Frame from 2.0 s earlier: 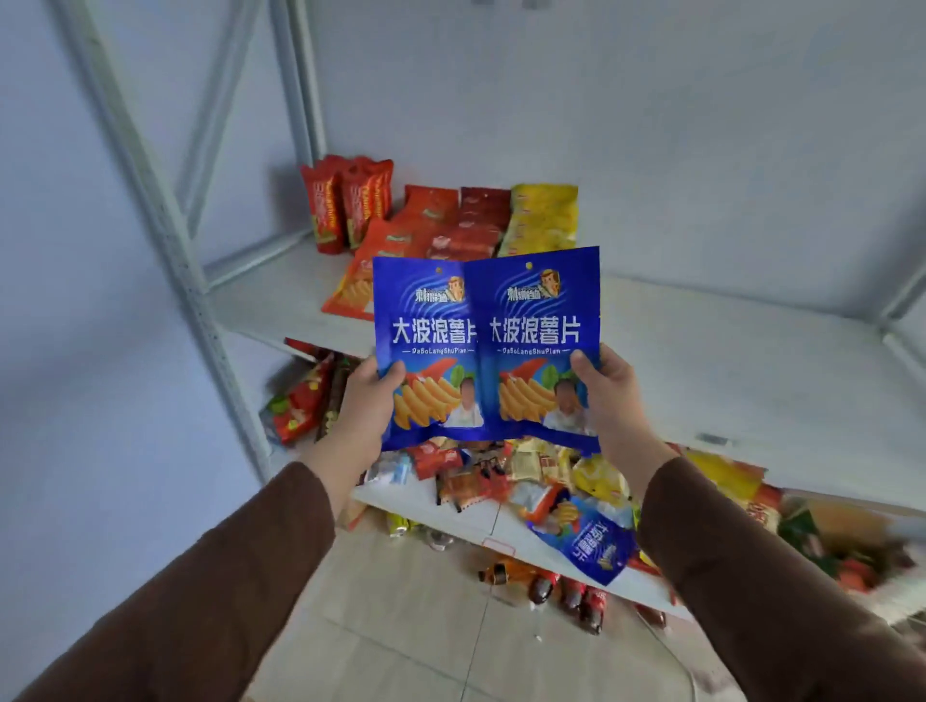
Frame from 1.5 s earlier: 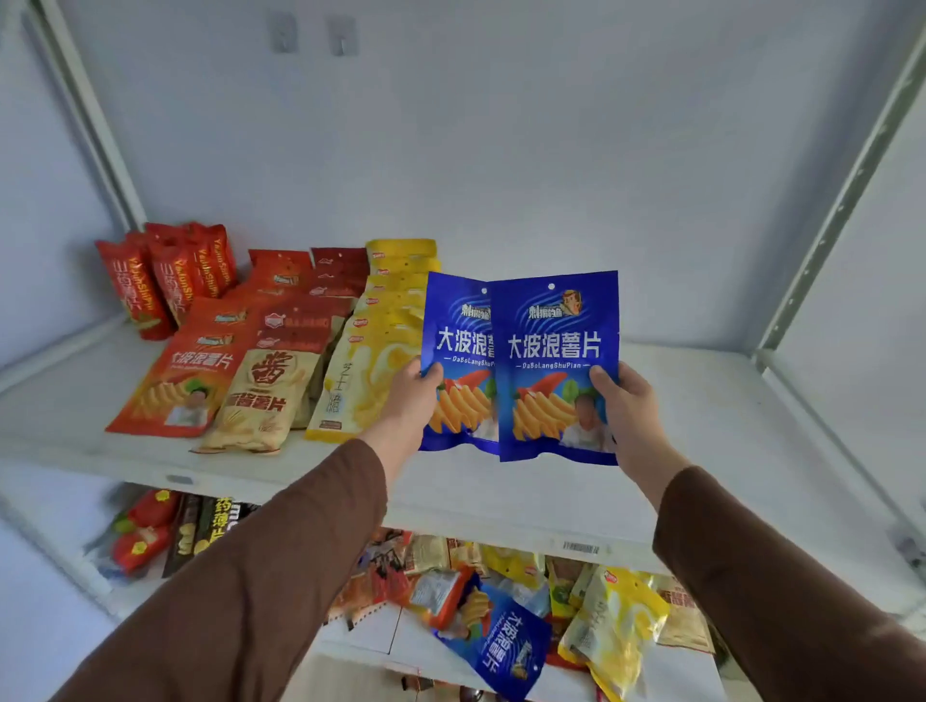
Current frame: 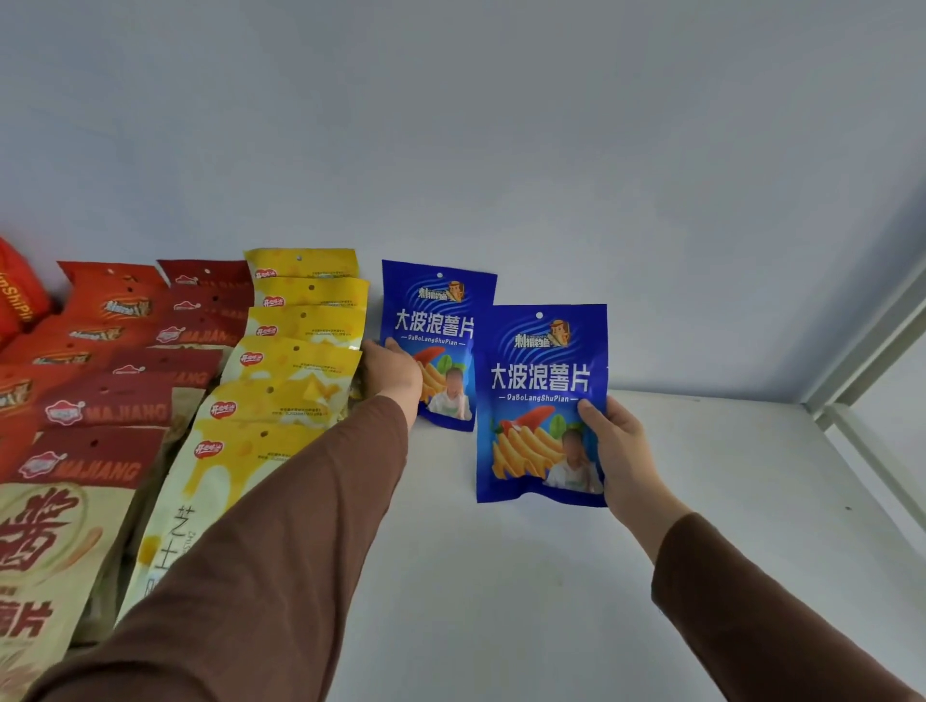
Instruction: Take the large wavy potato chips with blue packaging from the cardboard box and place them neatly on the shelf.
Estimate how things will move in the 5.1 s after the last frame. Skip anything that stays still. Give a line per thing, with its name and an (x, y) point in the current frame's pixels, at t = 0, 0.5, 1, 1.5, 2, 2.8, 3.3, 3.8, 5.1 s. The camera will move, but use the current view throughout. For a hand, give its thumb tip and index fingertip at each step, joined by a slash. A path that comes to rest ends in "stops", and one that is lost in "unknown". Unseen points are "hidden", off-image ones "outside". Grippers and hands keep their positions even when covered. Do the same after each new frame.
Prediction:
blue wavy potato chip bag: (435, 343) (428, 285) stops
blue wavy potato chip bag: (543, 404) (497, 393) (458, 390) (429, 378) (420, 380) stops
left hand: (391, 341)/(383, 347) (399, 366)/(407, 376) (383, 347)/(396, 356) (371, 375)/(373, 358) (372, 379)/(374, 361) (259, 542)/(252, 503) unknown
right hand: (581, 396)/(574, 401) (536, 391)/(531, 395) (493, 386)/(491, 390) (460, 375)/(467, 383) (452, 375)/(460, 384) (377, 517)/(374, 480) outside unknown

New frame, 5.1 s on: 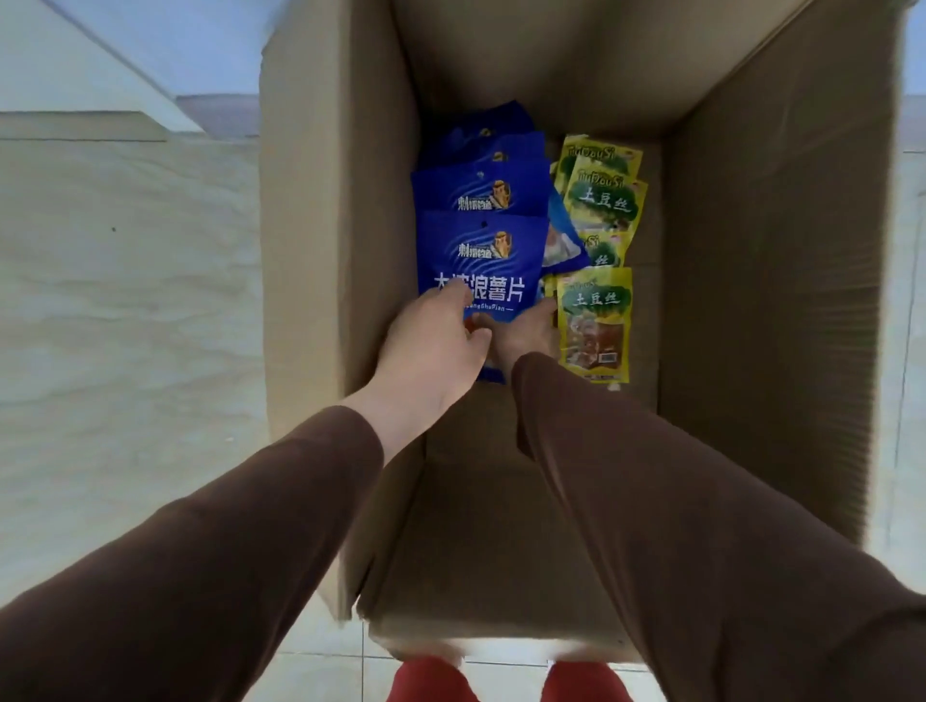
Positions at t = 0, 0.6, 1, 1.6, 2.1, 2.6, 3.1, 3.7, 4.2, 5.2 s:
blue wavy potato chip bag: (480, 190) (485, 269) (509, 274) (549, 292) (559, 264) hidden hidden hidden hidden hidden
blue wavy potato chip bag: (482, 282) (629, 358) (595, 366) (643, 362) (738, 326) hidden hidden hidden hidden hidden
left hand: (488, 325)/(470, 290) (487, 275)/(431, 240) (499, 301)/(476, 296) (554, 303)/(544, 305) (556, 298)/(527, 281) unknown
right hand: (468, 313)/(526, 308) (619, 365)/(652, 353) (587, 401)/(611, 385) (639, 387)/(650, 381) (717, 405)/(716, 396) unknown

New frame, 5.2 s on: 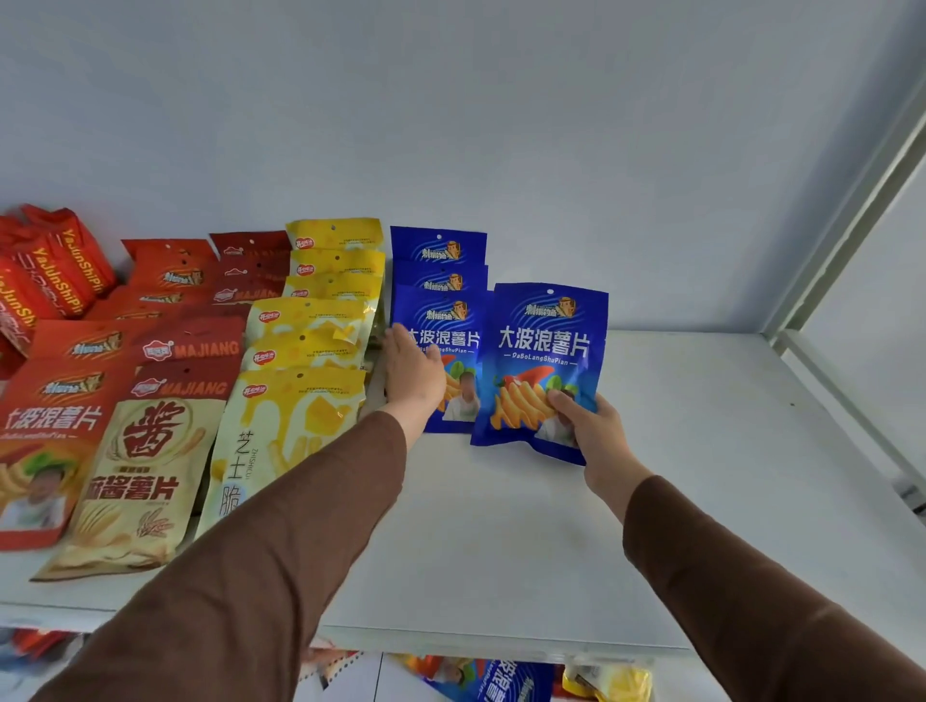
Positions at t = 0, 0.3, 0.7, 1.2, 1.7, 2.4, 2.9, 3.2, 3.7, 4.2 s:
blue wavy potato chip bag: (441, 358) (444, 304) stops
blue wavy potato chip bag: (540, 369) (467, 389) (438, 394) (438, 410) stops
left hand: (430, 341)/(393, 321) (412, 322)/(416, 298) (377, 363)/(382, 336) (351, 384)/(354, 351) (111, 695)/(95, 628) unknown
right hand: (551, 386)/(563, 387) (481, 403)/(493, 403) (466, 406)/(486, 402) (441, 394)/(468, 358) (247, 623)/(228, 566) unknown

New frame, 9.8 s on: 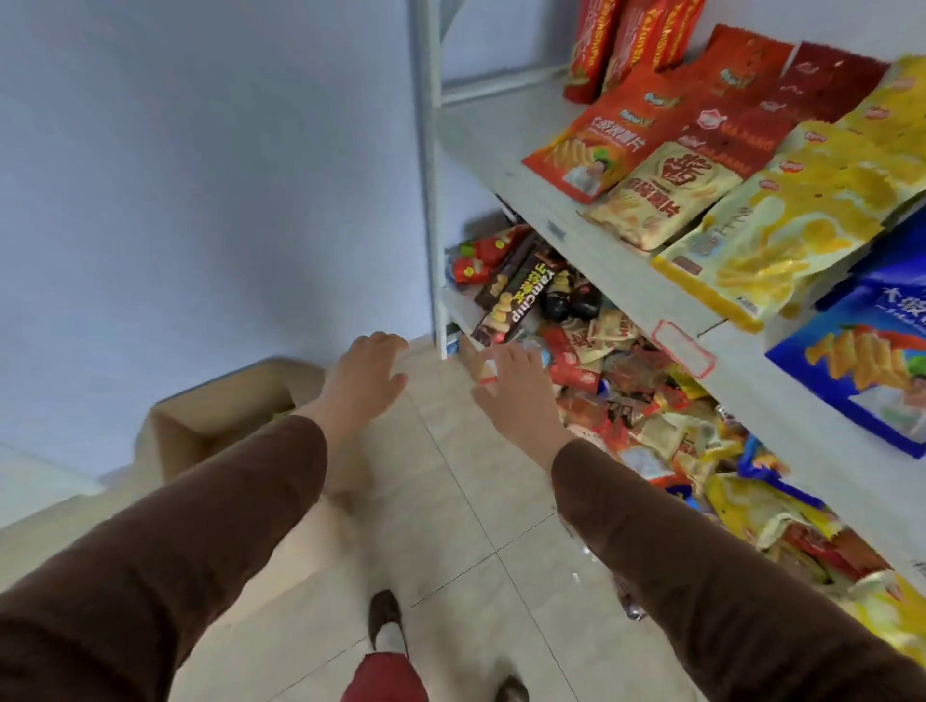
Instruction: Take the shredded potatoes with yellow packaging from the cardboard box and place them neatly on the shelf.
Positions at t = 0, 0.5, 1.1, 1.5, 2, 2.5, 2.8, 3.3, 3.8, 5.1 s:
yellow shredded potato packet: hidden (281, 449) (281, 449) (279, 454) (277, 459) (222, 385) (279, 294) (774, 366) outside outside
yellow shredded potato packet: hidden (300, 474) (300, 474) (303, 475) (303, 475) (273, 387) (331, 305) (924, 464) outside outside
left hand: (399, 372)/(403, 346) (176, 425)/(177, 407) (237, 477)/(231, 475) (276, 459)/(265, 459) (275, 466)/(274, 469) (222, 388)/(229, 386) (285, 326)/(287, 302) (776, 406)/(782, 389) outside outside
right hand: (476, 390)/(486, 362) (244, 409)/(258, 390) (278, 468)/(291, 466) (296, 485)/(324, 470) (291, 485)/(300, 483) (261, 403)/(267, 390) (318, 332)/(333, 324) (892, 511)/(910, 513) outside outside

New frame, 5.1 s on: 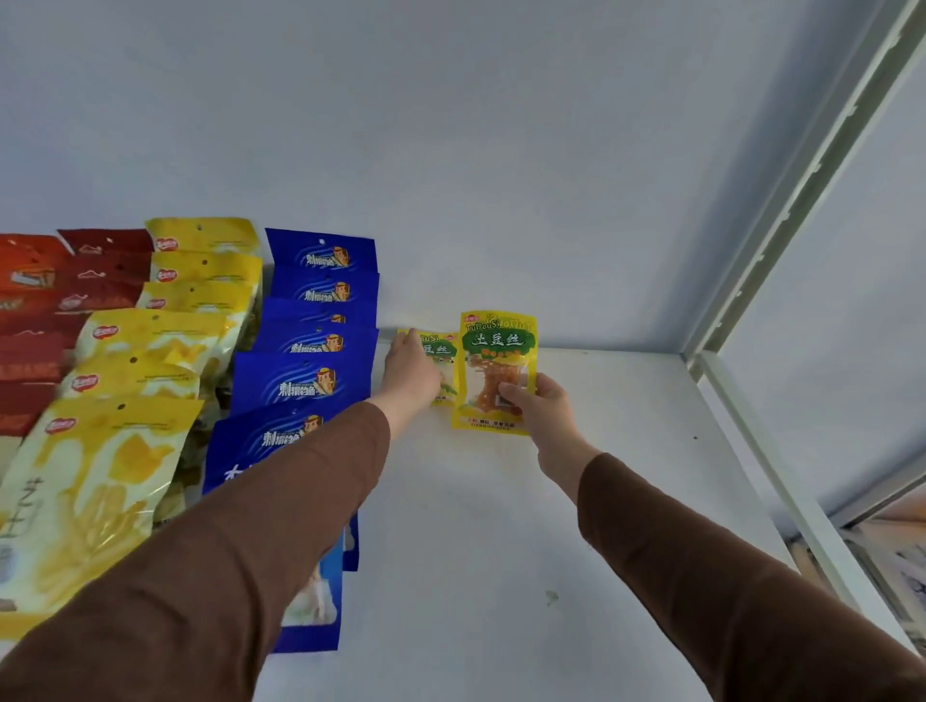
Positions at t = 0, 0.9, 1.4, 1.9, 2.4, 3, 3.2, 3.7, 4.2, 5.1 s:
yellow shredded potato packet: (438, 363) (430, 346) (430, 346) (430, 346) hidden hidden hidden hidden hidden hidden
yellow shredded potato packet: (495, 372) (421, 402) (408, 411) (408, 411) hidden hidden hidden hidden hidden hidden
left hand: (424, 363)/(409, 328) (365, 367)/(380, 353) (311, 398)/(308, 366) outside unknown
right hand: (503, 391)/(503, 384) (432, 407)/(460, 393) (372, 399)/(379, 364) outside unknown

